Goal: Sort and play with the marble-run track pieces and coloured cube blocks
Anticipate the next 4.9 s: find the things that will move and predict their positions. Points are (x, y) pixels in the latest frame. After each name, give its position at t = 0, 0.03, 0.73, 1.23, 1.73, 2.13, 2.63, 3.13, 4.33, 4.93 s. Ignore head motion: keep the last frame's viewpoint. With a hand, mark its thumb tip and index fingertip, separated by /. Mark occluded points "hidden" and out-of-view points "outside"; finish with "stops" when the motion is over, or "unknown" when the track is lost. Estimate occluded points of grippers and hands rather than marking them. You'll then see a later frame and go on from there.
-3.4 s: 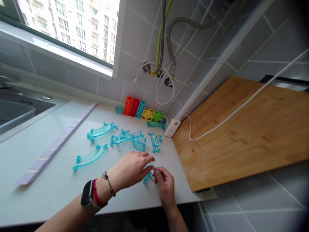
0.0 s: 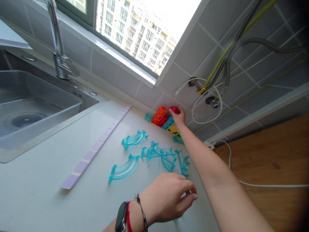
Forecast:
red cube block: (174, 111) (174, 111) (150, 164) (143, 179) stops
orange cube block: (163, 110) (163, 110) (163, 110) (163, 110) (161, 112) (164, 111) (162, 128) (170, 140) stops
orange cube block: (159, 116) (159, 116) (159, 116) (159, 116) (159, 116) (159, 116) (159, 116) (159, 116) (163, 112) (172, 106)
orange cube block: (155, 121) (155, 121) (155, 121) (155, 121) (155, 121) (155, 121) (155, 121) (155, 121) (157, 115) (164, 105)
red cube block: (164, 119) (164, 119) (164, 119) (164, 119) (164, 119) (164, 119) (164, 119) (164, 119) (164, 118) (170, 114)
red cube block: (160, 124) (160, 124) (160, 124) (160, 124) (160, 124) (160, 124) (160, 124) (160, 124) (158, 121) (163, 114)
blue cube block: (171, 120) (171, 120) (171, 120) (171, 120) (171, 120) (171, 120) (171, 120) (171, 120) (167, 125) (170, 121)
blue cube block: (165, 127) (165, 127) (165, 127) (165, 127) (165, 127) (165, 127) (165, 127) (165, 127) (160, 126) (159, 119)
left hand: (197, 198)/(196, 200) (197, 199)/(196, 199) (202, 217)/(199, 210) (180, 231)/(172, 213) (173, 214)/(165, 202) (172, 219)/(163, 205) (171, 217)/(164, 203) (170, 213)/(167, 199) (172, 212)/(166, 192) (172, 198)/(170, 189)
right hand: (170, 109)/(174, 109) (171, 109)/(174, 109) (153, 172)/(150, 160) (152, 169)/(147, 152) (158, 116)/(161, 110) (163, 110)/(163, 112) (162, 128)/(166, 129) (167, 134)/(171, 134) (161, 113)/(163, 110) (171, 106)/(172, 106)

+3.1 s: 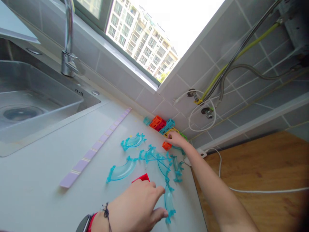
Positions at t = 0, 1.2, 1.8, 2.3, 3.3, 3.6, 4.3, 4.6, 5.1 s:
orange cube block: (158, 120) (162, 117) (171, 112) (187, 117) (203, 133) (208, 136) (222, 163) (230, 188) (214, 197)
orange cube block: (154, 124) (155, 119) (164, 111) (180, 112) (196, 128) (201, 130) (200, 150) (200, 161) (200, 183)
red cube block: (162, 123) (162, 123) (169, 120) (182, 123) (195, 137) (198, 139) (200, 165) (204, 193) (200, 209)
red cube block: (158, 128) (156, 125) (162, 119) (174, 118) (187, 133) (191, 134) (189, 159) (188, 174) (186, 206)
blue cube block: (170, 122) (163, 129) (166, 126) (167, 122) (177, 128) (178, 130) (172, 178) (170, 175) (186, 166)
blue cube block: (166, 127) (160, 130) (162, 125) (172, 126) (180, 132) (183, 132) (179, 169) (179, 173) (172, 170)
blue cube block: (162, 131) (158, 130) (158, 124) hidden hidden hidden (183, 160) (186, 171) (162, 177)
left hand: (167, 214)/(164, 201) (169, 213)/(163, 194) (170, 200)/(167, 192) (170, 187)/(169, 182) (170, 174)/(170, 183) (174, 172)/(180, 180) (166, 167)/(176, 173) (167, 164)/(166, 164) (163, 156)/(165, 158)
right hand: (164, 138)/(168, 138) (160, 118)/(161, 115) (170, 112)/(171, 112) (187, 117)/(186, 116) (204, 134)/(201, 132) (209, 137)/(205, 135) (227, 168)/(216, 158) (231, 189)/(216, 174) (217, 200)/(210, 193)

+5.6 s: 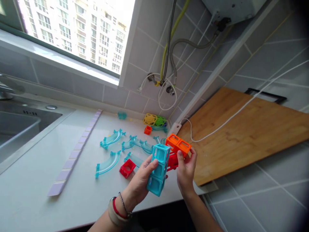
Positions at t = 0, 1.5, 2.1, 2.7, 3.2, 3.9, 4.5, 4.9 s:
orange cube block: (183, 148) (174, 167) (171, 161) (173, 158) (172, 155) stops
orange cube block: (173, 142) (162, 162) (158, 161) (153, 155) (132, 142) (127, 134) (124, 126) (116, 126)
red cube block: (173, 161) (162, 144) (163, 144) (157, 138) (133, 123) (111, 119) (102, 122) (124, 128)
red cube block: hidden hidden (154, 148) (147, 144) (124, 132) (101, 130) (93, 130) (106, 137)
blue cube block: (161, 154) (148, 149) (141, 147) (126, 141) (93, 131) (62, 129) (64, 131) (83, 134)
blue cube block: (158, 169) (148, 162) (144, 159) (134, 152) (105, 143) (81, 142) (78, 141) (93, 147)
blue cube block: (155, 185) (150, 174) (147, 171) (141, 164) (117, 153) (97, 151) (91, 151) (101, 158)
left hand: (158, 160)/(162, 154) (158, 166)/(152, 151) (154, 156)/(152, 148) (138, 148)/(139, 139) (103, 136)/(107, 128) (78, 134)/(81, 126) (85, 134)/(89, 132) (97, 139)/(103, 137)
right hand: (180, 152)/(186, 147) (172, 167)/(173, 166) (175, 160)/(167, 158) (181, 155)/(167, 156) (169, 155)/(174, 148) (128, 136)/(129, 129) (124, 120)/(126, 118) (125, 128)/(121, 123)

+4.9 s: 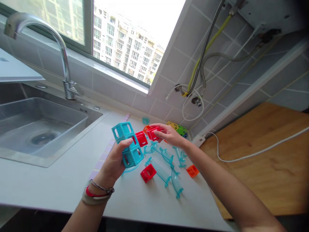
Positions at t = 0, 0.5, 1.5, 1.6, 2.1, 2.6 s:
red cube block: (154, 133) (172, 142) hidden hidden (171, 145) (171, 145)
red cube block: (141, 139) (138, 137) (156, 149) (164, 149) (190, 182) (190, 179)
blue cube block: (123, 133) (120, 132) (135, 140) (127, 137) (137, 139) (162, 147)
blue cube block: (128, 145) (127, 143) (139, 152) (135, 147) (141, 150) (151, 163)
blue cube block: (133, 157) (131, 154) (136, 169) (133, 163) (134, 166) (136, 182)
left hand: (133, 139)/(135, 138) (133, 137)/(133, 138) (147, 151)/(149, 145) (143, 145)/(143, 141) (144, 141)/(145, 141) (160, 175)/(155, 166)
right hand: (154, 133)/(149, 127) (171, 145)/(171, 139) (156, 149)/(153, 142) (162, 151)/(160, 146) (180, 180)/(182, 168) (162, 145)/(160, 143)

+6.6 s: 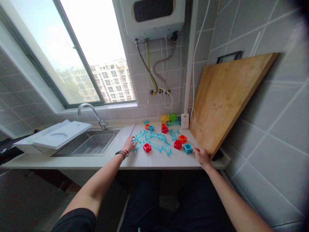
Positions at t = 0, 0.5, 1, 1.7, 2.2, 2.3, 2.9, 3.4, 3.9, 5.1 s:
yellow cube block: (163, 119) (163, 119) (163, 119) (164, 118) (163, 119) (163, 120) (160, 116) (155, 113) (152, 116) (152, 113)
yellow cube block: (167, 119) (167, 119) (167, 119) (167, 118) (167, 119) (167, 119) (163, 117) (157, 114) stops
green cube blocks: (173, 118) (173, 118) (173, 118) (173, 118) (173, 117) (173, 118) (169, 117) (164, 114) (162, 115) (171, 114)
dark blue cube block: (179, 119) (179, 119) (179, 119) (179, 119) (179, 118) (179, 118) (175, 119) (170, 117) (169, 116) (171, 121)
left hand: (137, 141)/(136, 137) (131, 141)/(130, 137) (147, 130)/(149, 129) (166, 120)/(166, 117) (166, 120)/(165, 118) (166, 120)/(165, 119) (163, 116)/(161, 114) (158, 112)/(156, 110) (156, 113)/(154, 113) (155, 111)/(153, 111)
right hand: (192, 147)/(194, 154) (193, 147)/(194, 154) (188, 151)/(191, 158) (195, 151)/(194, 158) stops

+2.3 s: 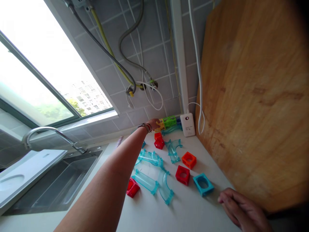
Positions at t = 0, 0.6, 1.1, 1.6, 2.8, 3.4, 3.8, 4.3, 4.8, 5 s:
yellow cube block: (157, 126) (152, 122) (143, 119) (140, 124) (140, 120) (138, 145) (123, 197) outside outside (102, 231)
yellow cube block: (162, 124) (156, 122) (146, 120) (145, 124) (144, 122) (146, 153) (138, 206) outside (159, 231) (153, 229)
green cube blocks: (170, 122) (164, 121) (155, 119) (154, 121) (166, 117) stops
dark blue cube block: (178, 121) (173, 122) (164, 121) (164, 121) (169, 125) stops
left hand: (160, 127)/(159, 125) (155, 121)/(153, 119) (146, 118)/(144, 115) (144, 120)/(142, 119) (141, 117)/(139, 118) (136, 145)/(132, 146) (120, 204)/(127, 194) outside/(123, 231) outside outside/(107, 225)
right hand: (223, 199)/(219, 204) (223, 199)/(219, 206) (224, 197)/(218, 204) (224, 197)/(219, 204) (225, 199)/(222, 207) (226, 198)/(222, 206) outside/(179, 214) outside outside outside/(167, 231)

